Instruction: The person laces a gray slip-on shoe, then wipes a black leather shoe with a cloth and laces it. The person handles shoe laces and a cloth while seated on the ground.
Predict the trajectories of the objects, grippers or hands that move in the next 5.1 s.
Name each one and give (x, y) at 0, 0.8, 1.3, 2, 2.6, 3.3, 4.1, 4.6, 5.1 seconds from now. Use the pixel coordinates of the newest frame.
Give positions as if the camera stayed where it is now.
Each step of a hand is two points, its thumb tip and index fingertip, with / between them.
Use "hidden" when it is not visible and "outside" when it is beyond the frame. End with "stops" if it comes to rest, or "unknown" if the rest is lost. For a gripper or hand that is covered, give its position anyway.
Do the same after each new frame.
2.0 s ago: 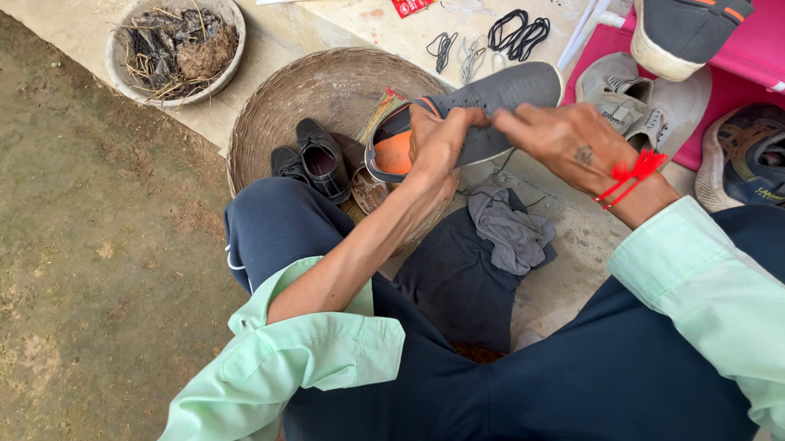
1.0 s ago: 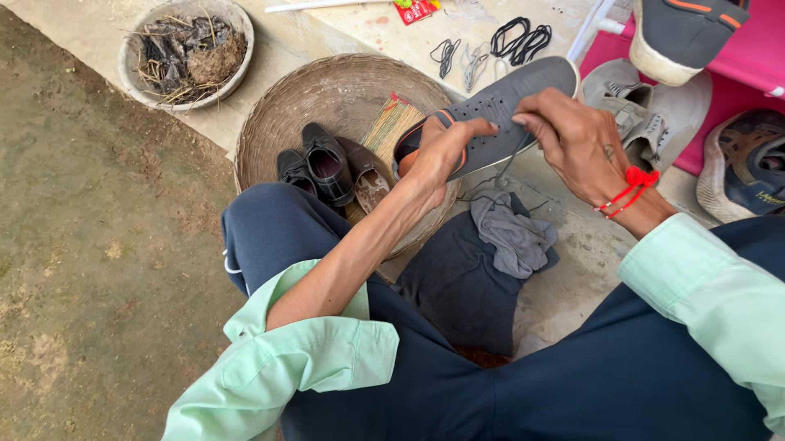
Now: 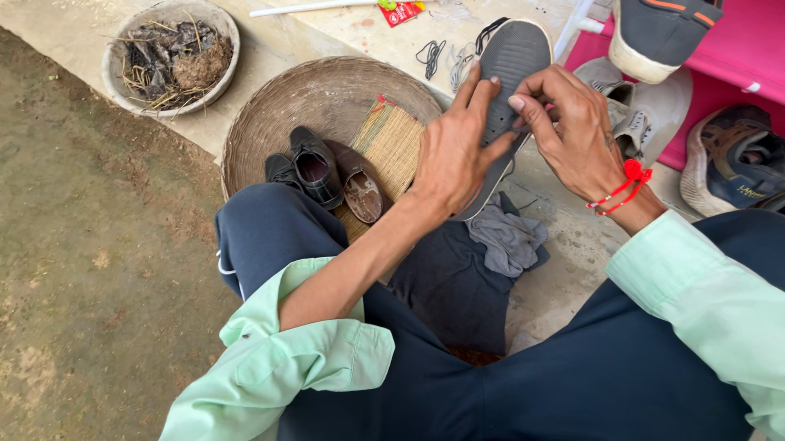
gray slip-on shoe with orange trim: (500, 113) (482, 135) (507, 176) (467, 148) (532, 152) (777, 77) (748, 32) stops
gray shoelace: (509, 169) (504, 172) (537, 78) (558, 158) (571, 208) (656, 216) (658, 201) (571, 122) (506, 135)
left hand: (512, 137)/(493, 85) (484, 124)/(475, 119) (486, 175)/(497, 165) (472, 126)/(455, 112) (495, 158)/(471, 161) (753, 166)/(723, 107) (659, 111)/(634, 110) (553, 123)/(564, 120) (497, 117)/(505, 117)
right hand: (516, 99)/(524, 100) (509, 134)/(502, 115) (547, 65)/(544, 66) (476, 166)/(491, 191) (568, 146)/(577, 162) outside/(771, 88) (772, 106)/(724, 99) (569, 119)/(552, 157) (514, 145)/(502, 155)

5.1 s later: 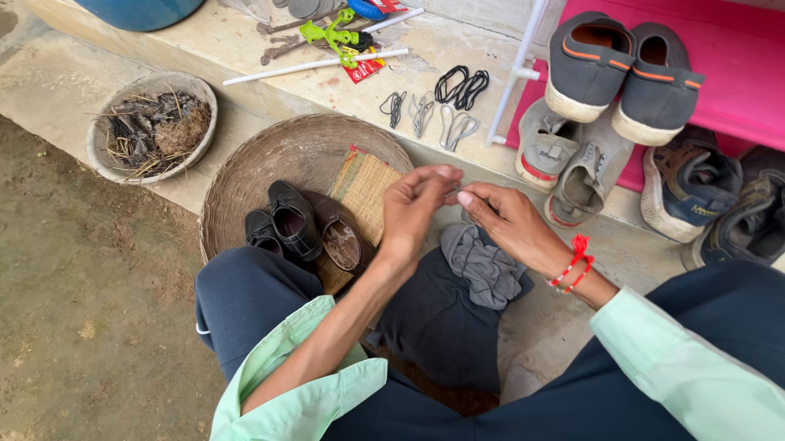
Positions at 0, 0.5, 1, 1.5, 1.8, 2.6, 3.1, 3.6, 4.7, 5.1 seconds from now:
gray shoelace: (456, 190) (432, 183) (471, 206) (451, 188) (453, 203) (437, 160) (451, 169) (446, 207) (455, 188) (455, 192)
left hand: (446, 175)/(455, 173) (271, 147)/(284, 142) (462, 197)/(468, 200) (368, 165)/(376, 165) (426, 194)/(431, 192) (314, 156)/(324, 156) (367, 161)/(370, 159) (433, 186)/(440, 176) (447, 194)/(437, 173) (444, 192)/(437, 174)
right hand: (462, 199)/(456, 207) (512, 201)/(504, 205) (471, 212)/(467, 212) (513, 200)/(509, 201) (476, 221)/(474, 216) (547, 159)/(547, 156) (527, 166)/(516, 157) (475, 198)/(453, 191) (467, 187)/(465, 162) (461, 186)/(456, 184)

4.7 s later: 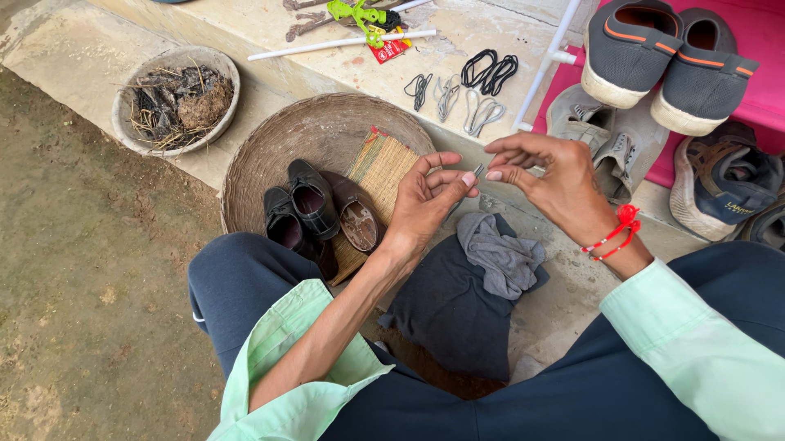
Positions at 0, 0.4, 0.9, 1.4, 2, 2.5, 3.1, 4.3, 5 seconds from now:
gray shoelace: (477, 175) (477, 179) (479, 184) (497, 165) (545, 151) (487, 149) (442, 203) (472, 189) (448, 191)
left hand: (468, 181)/(458, 158) (465, 179)/(458, 159) (469, 180)/(461, 165) (478, 187)/(487, 179) (392, 203)/(397, 199) (345, 134)/(363, 140) (360, 135)/(373, 132) (470, 178)/(483, 182) (448, 162)/(460, 154)
right hand: (490, 174)/(489, 148) (484, 173)/(478, 171) (488, 173)/(481, 168) (523, 135)/(518, 135) (752, 90)/(719, 94) (662, 99)/(657, 111) (507, 185)/(505, 186) (483, 176)/(483, 149) (455, 207)/(457, 173)

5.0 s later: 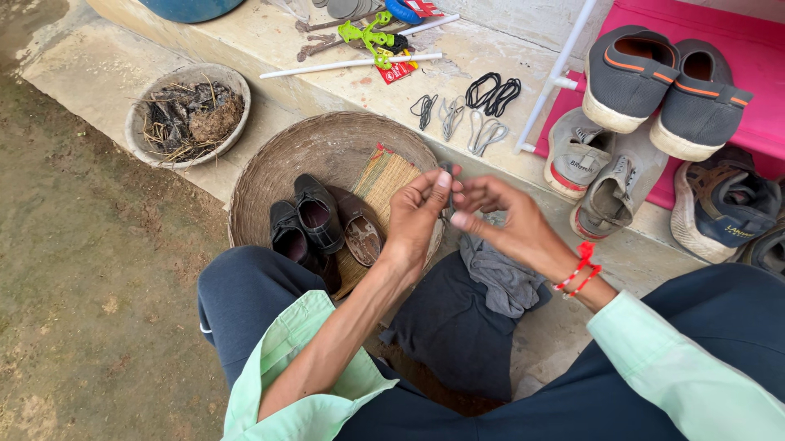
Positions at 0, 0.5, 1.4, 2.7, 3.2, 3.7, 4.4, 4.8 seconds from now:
gray shoelace: (449, 206) (416, 185) (444, 177) (473, 216) (470, 211) (470, 222) (464, 210) (468, 197)
left hand: (449, 178)/(461, 171) (351, 154)/(357, 145) (370, 148)/(375, 145) (455, 184)/(467, 185) (471, 193)/(483, 197) (476, 204)/(486, 216) (468, 215)/(468, 216) (453, 203)/(455, 196)
right hand: (455, 221)/(458, 189) (452, 213)/(446, 207) (508, 173)/(497, 166) (498, 180)/(489, 176) (481, 198)/(478, 189) (486, 200)/(481, 189) (495, 223)/(466, 205) (514, 206)/(484, 189)

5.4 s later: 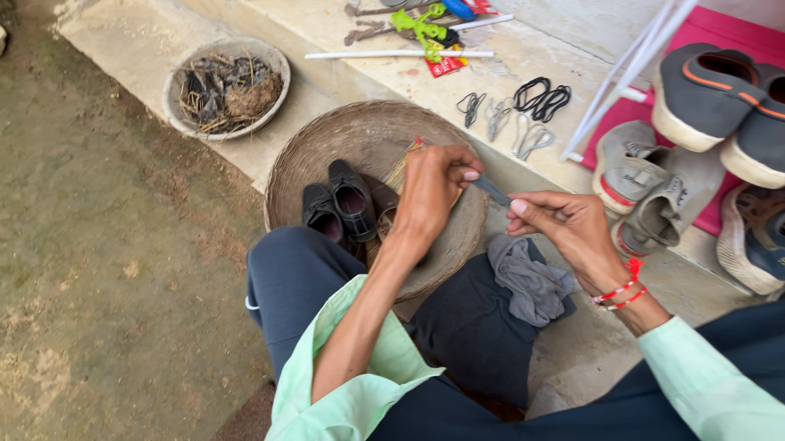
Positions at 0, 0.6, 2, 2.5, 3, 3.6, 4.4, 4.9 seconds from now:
gray shoelace: (492, 190) (489, 120) (495, 81) (493, 80) (497, 94) (434, 106) (446, 102) (446, 102)
left hand: (470, 172)/(476, 166) (445, 144)/(430, 112) (431, 136)/(418, 102) (425, 140)/(411, 106) (426, 156)/(412, 121) (432, 156)/(408, 103) (394, 165)/(370, 115) (358, 177)/(346, 186)
right hand: (519, 207)/(512, 200) (507, 131)/(505, 133) (505, 101)/(497, 90) (513, 84)/(499, 69) (507, 87)/(507, 92) (446, 100)/(444, 99) (445, 126)/(425, 105) (412, 201)/(401, 172)

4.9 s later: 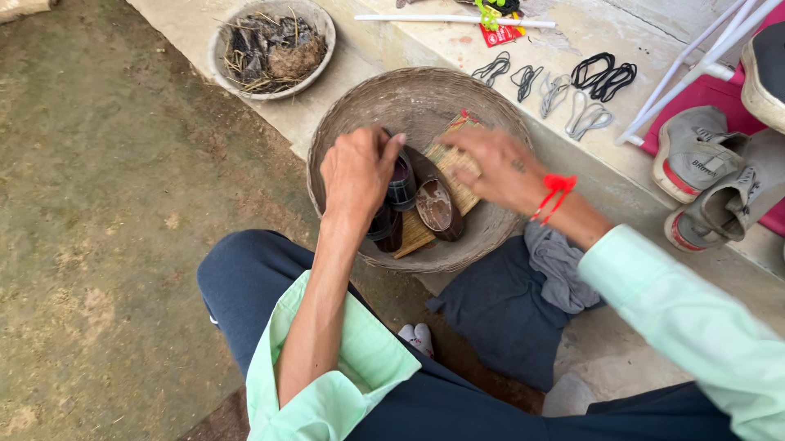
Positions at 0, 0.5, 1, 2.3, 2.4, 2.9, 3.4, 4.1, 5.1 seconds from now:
black leather shoe: (400, 181) (400, 181) (414, 185) (561, 210) (560, 216) (542, 223) (553, 206) (520, 201) (553, 202)
left hand: (395, 144)/(382, 153) (378, 159)/(367, 134) (389, 151)/(384, 133) (540, 236)/(526, 227) (543, 239)/(529, 230) (556, 222)/(542, 213) (517, 186)/(516, 194) (542, 204)/(516, 189) (541, 181)/(529, 145)
right hand: (452, 172)/(442, 141) (402, 206)/(394, 164) (426, 216)/(419, 190) (565, 255)/(562, 274) (563, 256)/(559, 277) (568, 259)/(566, 277) (574, 250)/(573, 265) (580, 239)/(599, 212) (547, 191)/(583, 162)

